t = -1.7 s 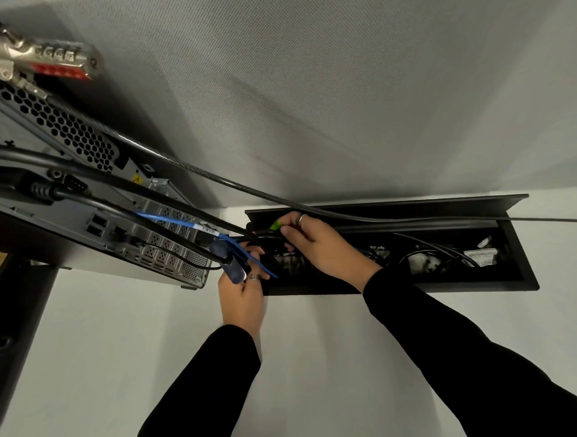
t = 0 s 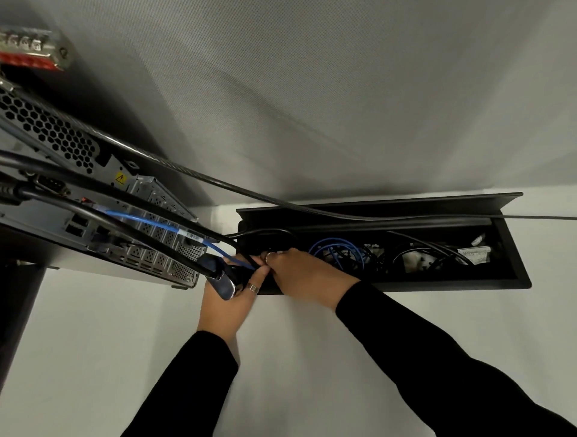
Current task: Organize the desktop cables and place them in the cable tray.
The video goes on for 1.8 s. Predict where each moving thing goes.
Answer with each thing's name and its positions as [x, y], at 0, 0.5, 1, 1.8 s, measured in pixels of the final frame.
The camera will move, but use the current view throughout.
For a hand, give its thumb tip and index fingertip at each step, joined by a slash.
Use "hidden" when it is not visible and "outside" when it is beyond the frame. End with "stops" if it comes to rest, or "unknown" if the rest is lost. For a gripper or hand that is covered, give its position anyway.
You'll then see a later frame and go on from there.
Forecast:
black cable with green tie: [290, 240] [308, 266] [311, 261] [341, 253]
right hand: [277, 268]/[263, 263] [315, 278]/[303, 262] [309, 275]/[301, 259] [342, 255]/[333, 244]

